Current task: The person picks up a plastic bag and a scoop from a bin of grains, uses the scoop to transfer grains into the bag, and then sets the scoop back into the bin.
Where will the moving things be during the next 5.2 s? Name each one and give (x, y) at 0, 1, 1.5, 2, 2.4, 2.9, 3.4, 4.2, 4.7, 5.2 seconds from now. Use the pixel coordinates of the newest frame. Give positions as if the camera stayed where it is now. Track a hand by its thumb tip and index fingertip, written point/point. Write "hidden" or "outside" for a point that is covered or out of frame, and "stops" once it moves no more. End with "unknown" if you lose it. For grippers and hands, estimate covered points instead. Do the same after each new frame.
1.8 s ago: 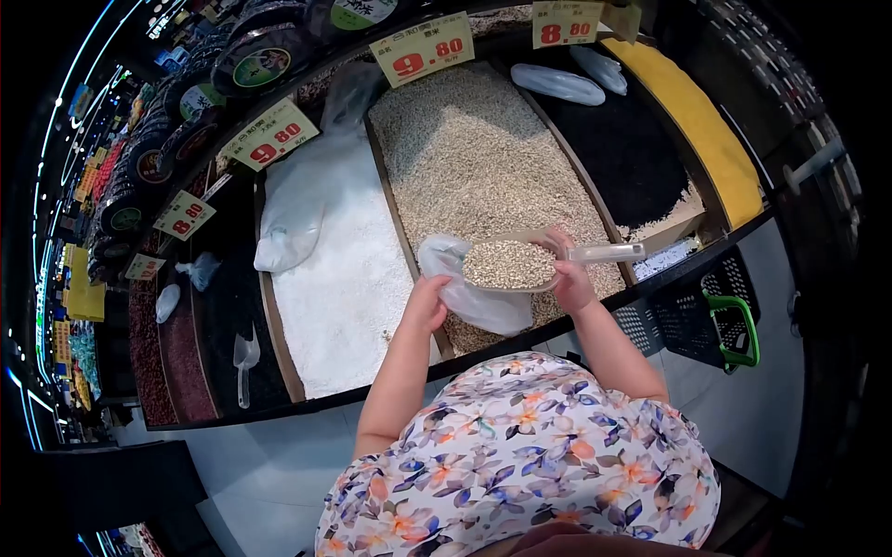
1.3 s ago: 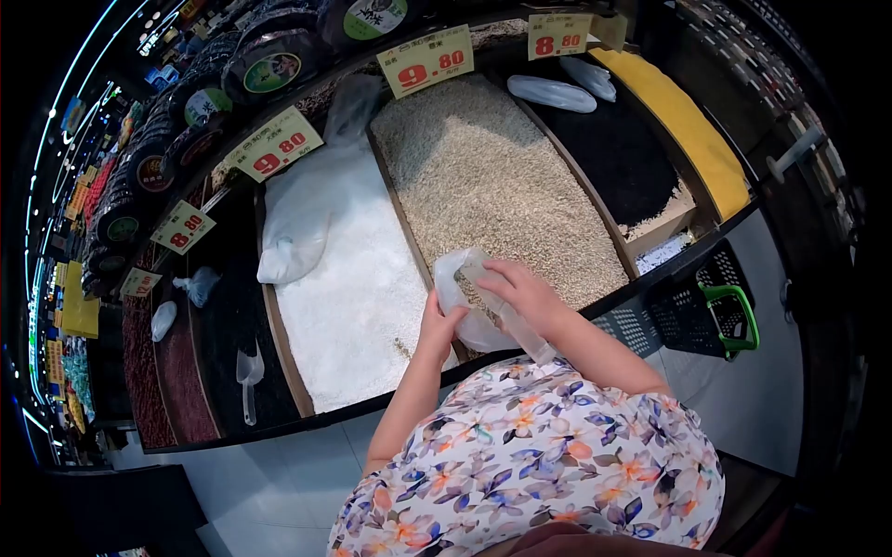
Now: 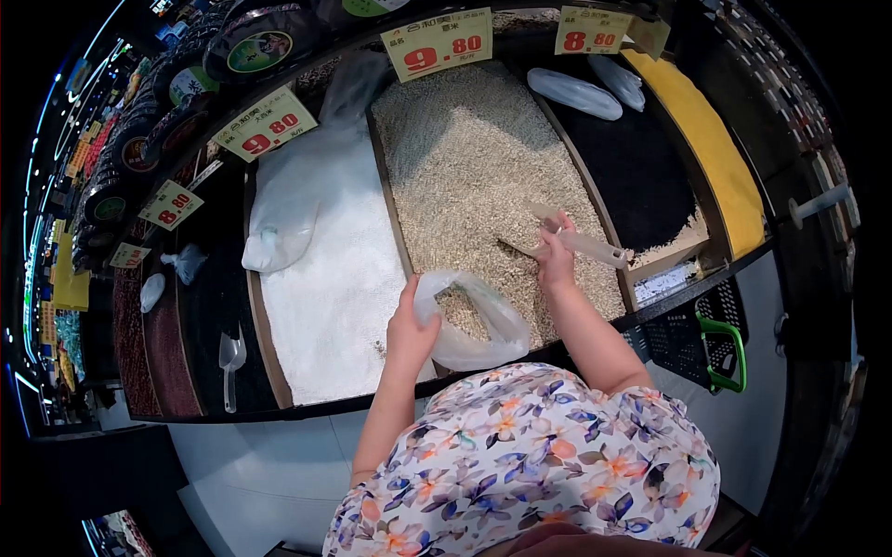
clear plastic scoop: (549, 238) (552, 308) (503, 340) (566, 327) (618, 286) (560, 240) (576, 264) (515, 334) (576, 339) (586, 312)
translucent plastic bag with rolled rim: (471, 320) (474, 330) (469, 334) (480, 332) (484, 333) (480, 329) (477, 323) (467, 335) (471, 333) (476, 331)
left hand: (440, 316)/(412, 279) (440, 327)/(427, 306) (441, 344)/(431, 318) (442, 340)/(431, 314) (450, 345)/(427, 316) (455, 357)/(420, 332) (435, 343)/(421, 323) (445, 355)/(445, 336) (437, 352)/(438, 333) (443, 351)/(439, 329)
right hand: (545, 231)/(560, 213) (579, 319)/(577, 279) (483, 346)/(500, 302) (561, 348)/(576, 299) (624, 292)/(643, 266) (559, 239)/(569, 213) (594, 268)/(598, 239) (489, 343)/(506, 295) (582, 352)/(596, 304) (590, 317)/(609, 295)

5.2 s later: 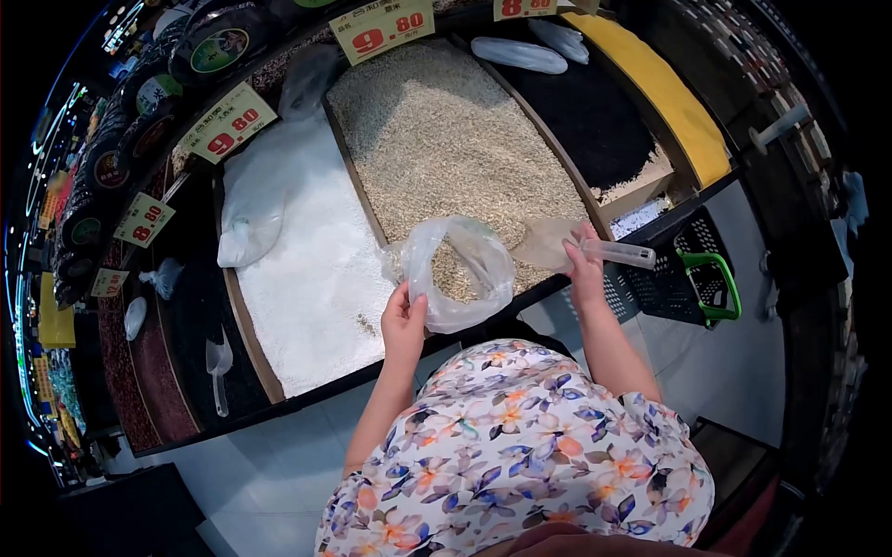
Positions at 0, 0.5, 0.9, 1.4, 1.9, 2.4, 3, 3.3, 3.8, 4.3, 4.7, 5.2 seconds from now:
clear plastic scoop: (563, 244) (534, 217) (533, 203) (555, 224) (502, 270) (565, 202) (514, 179) (533, 187) (545, 228) (492, 259) (536, 220) (539, 178)
right hand: (568, 246)/(583, 225) (540, 214)/(548, 198) (546, 204)/(549, 185) (586, 224)/(576, 196) (504, 291)/(501, 236) (576, 206)/(584, 174) (510, 175)/(522, 158) (546, 189)/(550, 169) (579, 226)/(569, 196) (485, 281)/(485, 223) (543, 237)/(543, 187) (538, 175)/(556, 156)

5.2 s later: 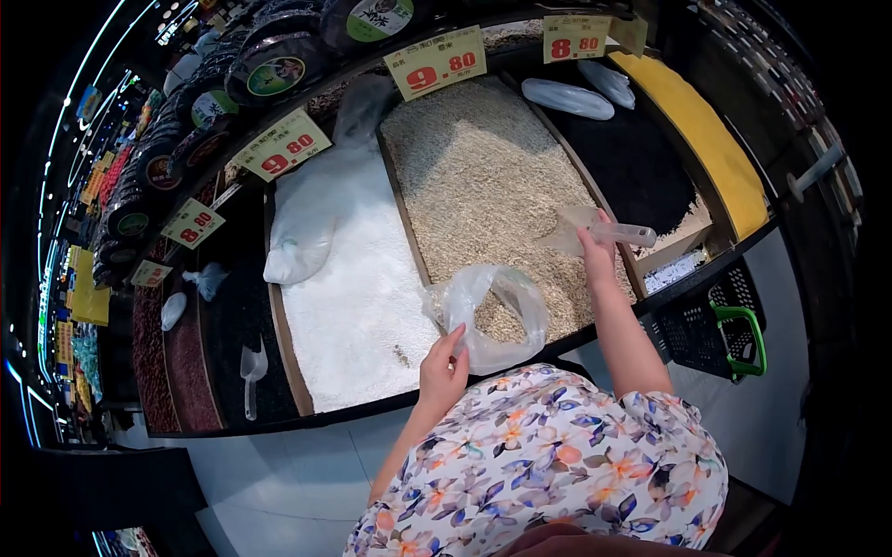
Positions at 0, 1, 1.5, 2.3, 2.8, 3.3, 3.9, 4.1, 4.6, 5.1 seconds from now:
clear plastic scoop: (580, 231) (595, 280) (523, 318) (633, 270) (590, 248) (597, 256) (594, 293) (552, 306) (536, 322) (622, 306)
translucent plastic bag with rolled rim: (491, 317) (493, 317) (483, 323) (500, 319) (495, 317) (495, 318) (497, 319) (490, 323) (483, 336) (491, 333)
left hand: (465, 350)/(462, 326) (467, 347)/(468, 321) (480, 358)/(478, 329) (484, 344)/(480, 314) (473, 347)/(467, 319) (472, 347)/(471, 318) (479, 350)/(480, 320) (480, 357)/(480, 327) (468, 372)/(466, 345) (472, 371)/(471, 344)
right hand: (579, 229)/(598, 209) (616, 285)/(621, 261) (513, 341)/(512, 294) (632, 280)/(648, 249) (579, 250)/(600, 225) (597, 257)/(609, 241) (618, 298)/(615, 268) (562, 311)/(563, 274) (539, 332)/(548, 285) (631, 306)/(649, 283)

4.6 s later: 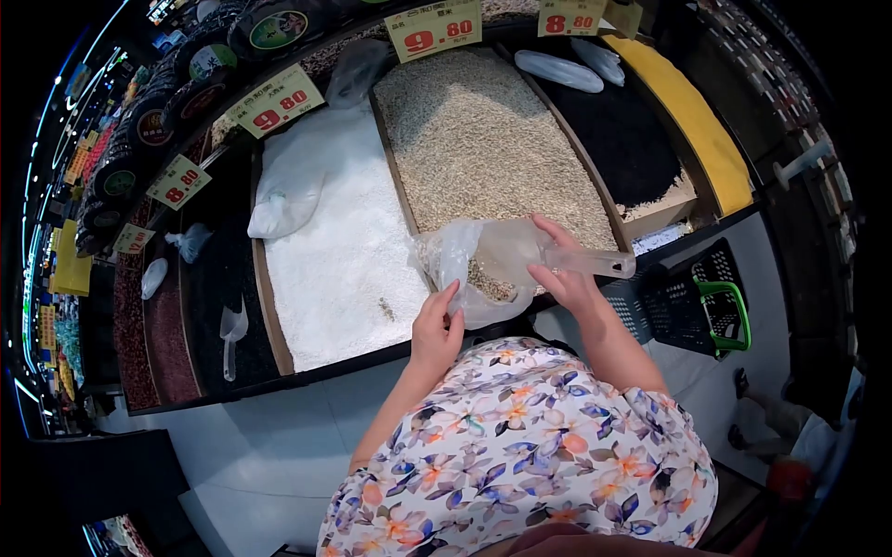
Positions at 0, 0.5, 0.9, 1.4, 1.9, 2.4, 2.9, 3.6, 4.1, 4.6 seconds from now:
clear plastic scoop: (530, 253) (611, 254) (596, 243) (572, 211) (582, 202) stops
translucent plastic bag with rolled rim: (474, 274) (482, 272) (482, 273) (487, 262) (495, 256) (490, 264) (497, 241) (508, 239) (488, 260) (494, 206)
left hand: (459, 312)/(457, 283) (462, 312)/(462, 282) (458, 313)/(456, 284) (461, 295)/(455, 267) (470, 257)/(426, 239) (456, 254)/(447, 253) (439, 234)/(439, 233) (441, 265)/(439, 255) (431, 268)/(426, 252) (406, 190)/(406, 173)
right hand: (532, 269)/(540, 222) (621, 256)/(637, 237) (593, 245)/(609, 224) (581, 208)/(587, 197) (584, 221)/(590, 228) (532, 282)/(532, 275) (543, 222)/(536, 226) (569, 268)/(556, 242) (534, 286)/(518, 281) (554, 220)/(545, 214)

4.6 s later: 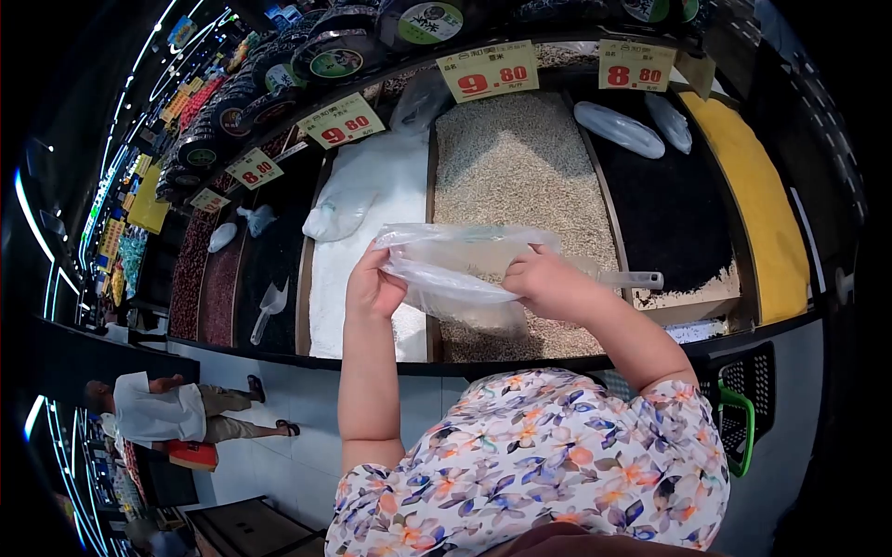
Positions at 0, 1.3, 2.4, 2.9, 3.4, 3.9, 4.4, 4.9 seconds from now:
translucent plastic bag with rolled rim: (463, 276) (496, 226) (495, 224) (493, 223) (487, 255) (485, 262) (464, 242) (468, 262)
left hand: (387, 247)/(394, 230) (446, 195)/(448, 196) (423, 187)/(434, 209) (445, 240)/(442, 235) (422, 241)/(436, 235) (427, 261)/(439, 251) (383, 229)/(403, 218) (392, 261)/(403, 253)
right hand: (523, 301)/(514, 293) (544, 169)/(539, 150) (544, 157)/(541, 160) (524, 198)/(512, 189) (535, 261)/(527, 236) (536, 241)/(535, 239) (528, 222)/(527, 221) (549, 292)/(547, 278)

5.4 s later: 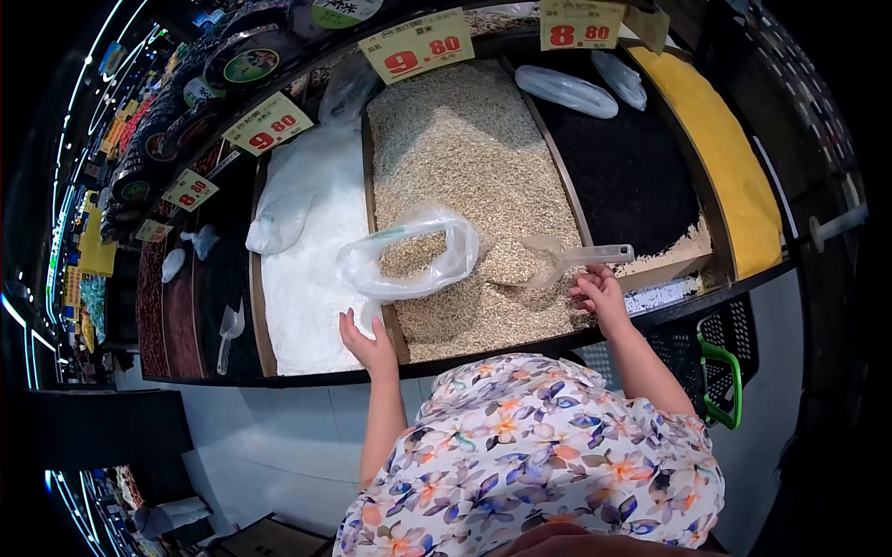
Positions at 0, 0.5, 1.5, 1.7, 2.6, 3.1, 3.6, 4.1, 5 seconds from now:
clear plastic scoop: (548, 260) (540, 253) (526, 167) (526, 168) (506, 202) (408, 242) (427, 234) (547, 161) (532, 172)
left hand: (374, 321)/(347, 312) (396, 326)/(368, 309) unknown
right hand: (578, 282)/(581, 269) (550, 250)/(555, 233) (528, 164)/(543, 147) (529, 164)/(542, 150) (562, 178)/(535, 170) (431, 233)/(433, 196) (465, 223)/(462, 181) (567, 147)/(578, 136) (562, 163)/(556, 156)

